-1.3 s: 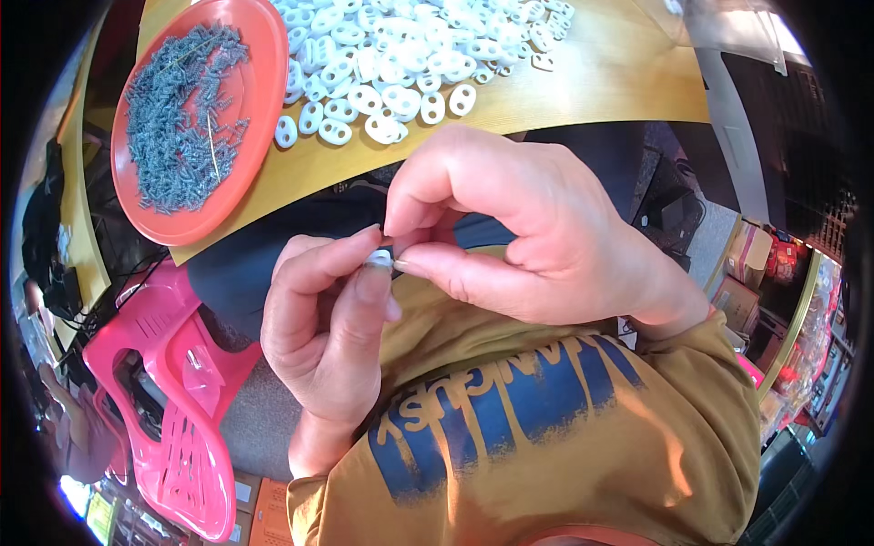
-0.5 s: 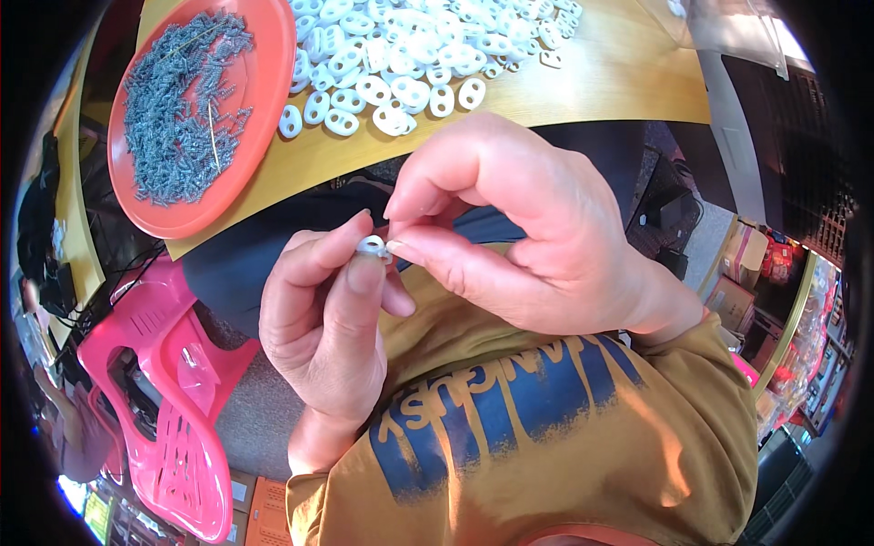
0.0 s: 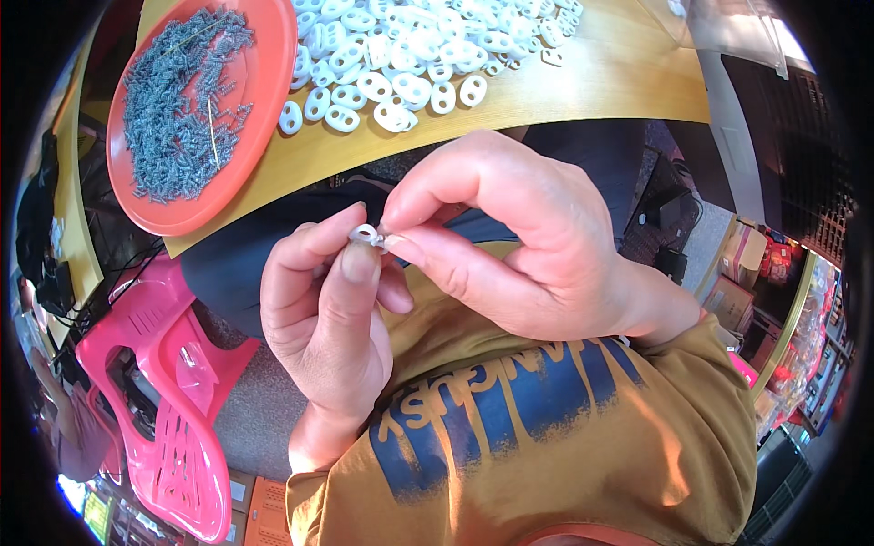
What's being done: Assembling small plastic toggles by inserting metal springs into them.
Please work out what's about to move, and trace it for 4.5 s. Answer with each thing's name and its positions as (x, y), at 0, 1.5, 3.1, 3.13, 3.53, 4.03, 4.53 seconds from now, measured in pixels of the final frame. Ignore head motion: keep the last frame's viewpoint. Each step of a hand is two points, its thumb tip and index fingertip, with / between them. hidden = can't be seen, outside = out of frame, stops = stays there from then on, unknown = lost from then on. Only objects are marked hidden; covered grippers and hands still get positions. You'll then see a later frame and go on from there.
white toggle plunger: (363, 236) (377, 210) (406, 206) (409, 206) (428, 198) (415, 197) (430, 198)
small metal spring: (381, 242) (396, 210) (422, 205) (424, 206) (447, 197) (434, 196) (450, 197)
white oval two-hole toggle shell: hidden hidden (518, 108) (514, 117) (490, 163) (487, 170) (481, 181)
left hand: (358, 254)/(350, 210) (367, 224)/(372, 192) (393, 211)/(387, 177) (396, 210)/(390, 175) (418, 214)/(410, 169) (404, 212)/(399, 170) (421, 211)/(417, 174)
right hand: (414, 245)/(405, 219) (419, 226)/(424, 202) (554, 116)/(500, 70) (553, 122)/(496, 77) (534, 165)/(464, 126) (518, 159)/(464, 165) (504, 161)/(458, 165)

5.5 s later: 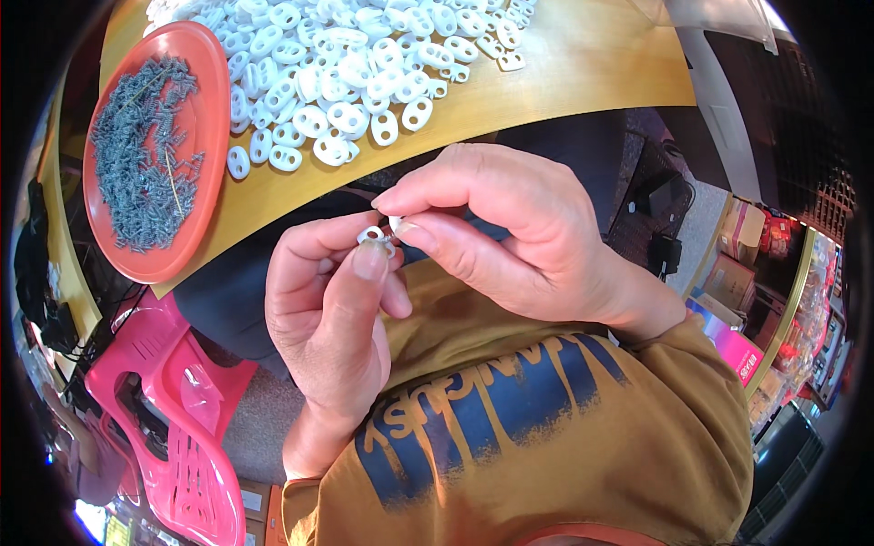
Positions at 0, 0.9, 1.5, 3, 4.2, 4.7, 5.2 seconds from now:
white toggle plunger: (374, 239) (387, 247) (395, 266) (427, 289) (420, 304) (415, 310) (427, 283)
white oval two-hole toggle shell: (397, 224) (394, 228) (406, 244) (428, 267) (420, 290) (415, 304) (427, 280)
left hand: (366, 253)/(364, 219) (381, 270)/(369, 220) (386, 286)/(367, 219) (415, 322)/(392, 236) (413, 338)/(381, 274) (415, 335)/(392, 288) (384, 305)/(390, 258)
right hand: (417, 235)/(398, 214) (423, 241)/(384, 210) (443, 263)/(406, 231) (450, 313)/(408, 254) (452, 313)/(400, 267) (451, 316)/(407, 286) (430, 308)/(396, 256)

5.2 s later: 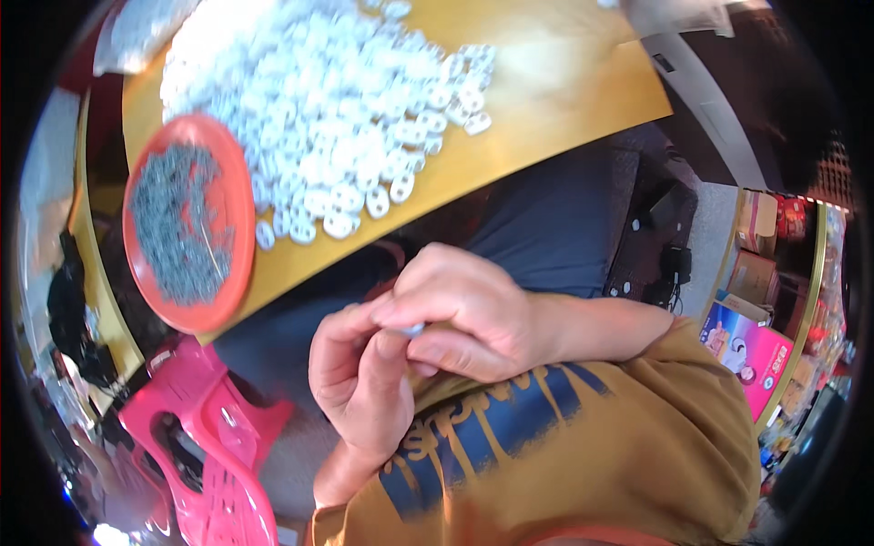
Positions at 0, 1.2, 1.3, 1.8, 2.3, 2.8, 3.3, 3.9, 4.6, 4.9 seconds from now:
white toggle plunger: (477, 123) (466, 134) (463, 137) (496, 177) (436, 274) (372, 309) (374, 319) (362, 315) (355, 313) (345, 313)
left hand: (382, 348)/(386, 312) (433, 152)/(450, 118) (454, 213)/(466, 177) (482, 241)/(483, 224) (424, 289)/(415, 264) (368, 323)/(356, 298) (366, 332)/(361, 315) (356, 327)/(350, 312) (349, 323)/(346, 308) (341, 323)/(337, 306)
right hand: (417, 348)/(384, 313) (502, 144)/(507, 132) (500, 150)/(503, 138) (520, 188)/(523, 168) (451, 280)/(441, 264) (379, 308)/(359, 284) (250, 252)/(247, 248) (247, 246)/(245, 240) (245, 258)/(247, 249) (251, 257)/(253, 248)

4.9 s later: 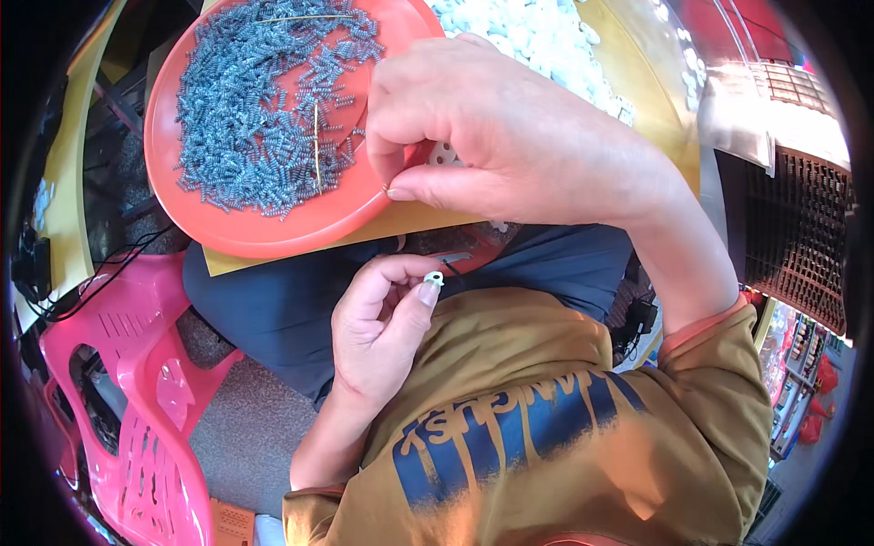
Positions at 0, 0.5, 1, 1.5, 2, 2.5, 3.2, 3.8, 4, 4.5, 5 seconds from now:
white toggle plunger: (433, 278) (392, 286) (456, 303) (480, 300) (477, 296) (470, 286) (466, 296) (469, 301) (457, 304) (454, 288) hidden
small metal spring: hidden hidden (496, 294) (509, 299) (500, 296) (492, 294) hidden hidden hidden (463, 282) hidden
left hand: (433, 289)/(434, 268) (386, 296)/(379, 262) (451, 317)/(438, 272) (475, 309)/(463, 275) (471, 307)/(460, 272) (464, 301)/(452, 263) (464, 312)/(459, 278) (464, 316)/(464, 289) (450, 323)/(456, 299) (448, 299)/(443, 262) unknown
right hand: (414, 168)/(410, 159) (433, 191)/(437, 183) (519, 293)/(532, 276) (530, 297)/(543, 288) (521, 296)/(534, 294) (512, 298)/(524, 289) (503, 302)/(508, 289) (505, 303)/(509, 296) (493, 307)/(504, 301) (564, 217)/(583, 209) (568, 217)/(583, 206)

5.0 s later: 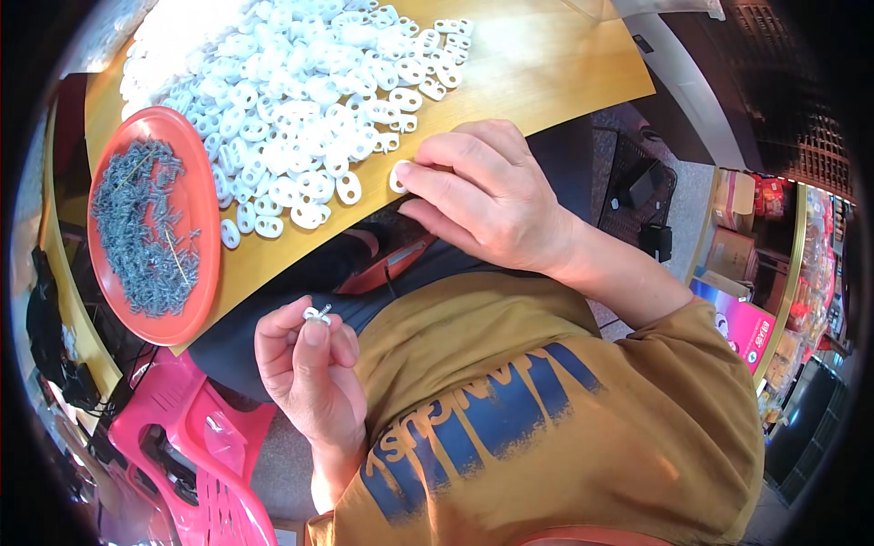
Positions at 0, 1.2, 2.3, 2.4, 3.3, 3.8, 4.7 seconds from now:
white toggle plunger: hidden (325, 319) (328, 309) (329, 310) (345, 304) (347, 310) (345, 316)
small metal spring: hidden (340, 314) (340, 301) (341, 301) (349, 288) (351, 298) (350, 303)
white oval two-hole toggle shell: (402, 176) (386, 281) (349, 279) (348, 278) (348, 278) (349, 292) (348, 301)
right hand: (426, 195)/(423, 180) (409, 274)/(369, 248) (383, 293)/(339, 257) (381, 293)/(340, 257) (380, 299)/(341, 269) (385, 297)/(345, 281) (380, 304)/(348, 288)

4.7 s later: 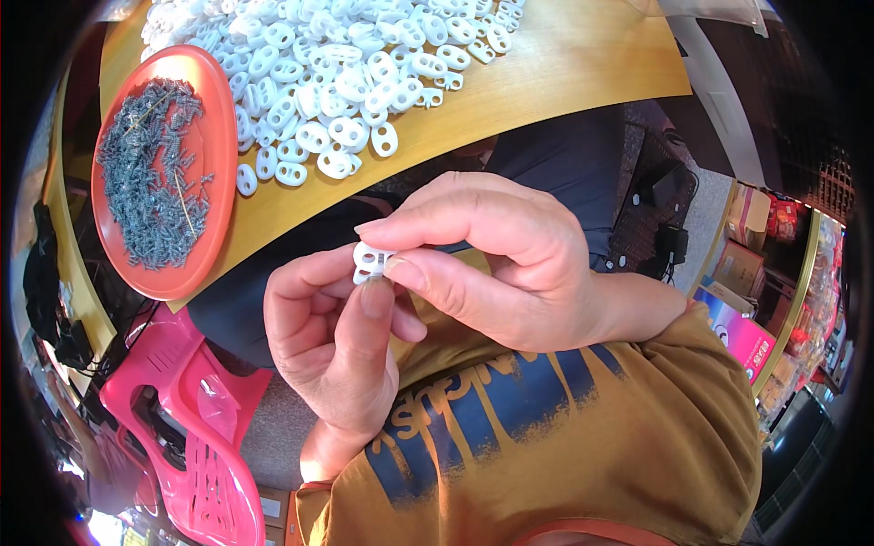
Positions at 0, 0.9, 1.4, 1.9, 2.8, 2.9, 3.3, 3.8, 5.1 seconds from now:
white toggle plunger: (370, 274) (362, 260) (240, 252) (173, 248) (145, 224) (132, 251) hidden hidden hidden
small metal spring: (378, 259) (378, 233) hidden hidden hidden hidden (126, 153) (156, 165) hidden
white oval two-hole toggle shell: (377, 257) (376, 231) (344, 61) (266, 142) (141, 139) (136, 141) (121, 157) (149, 169) (256, 223)
wooden toothpick: (184, 209) (184, 209) (184, 209) (184, 209) (115, 195) (95, 206) (109, 290) (170, 237) (213, 274)
left hand: (371, 287)/(346, 255) (357, 274)/(322, 243) (312, 306)/(298, 278) (185, 231)/(178, 235) (160, 205)/(160, 214) (149, 224)/(153, 232) (161, 320)/(189, 314) (212, 276)/(220, 285) (239, 271)/(216, 276)
right hand: (412, 263)/(380, 241) (409, 236)/(371, 209) (364, 74)/(340, 36) (301, 135)/(268, 110) (148, 79)/(151, 118) (144, 80)/(150, 120) (155, 111)/(129, 106) (205, 149)/(148, 125) (268, 200)/(237, 188)

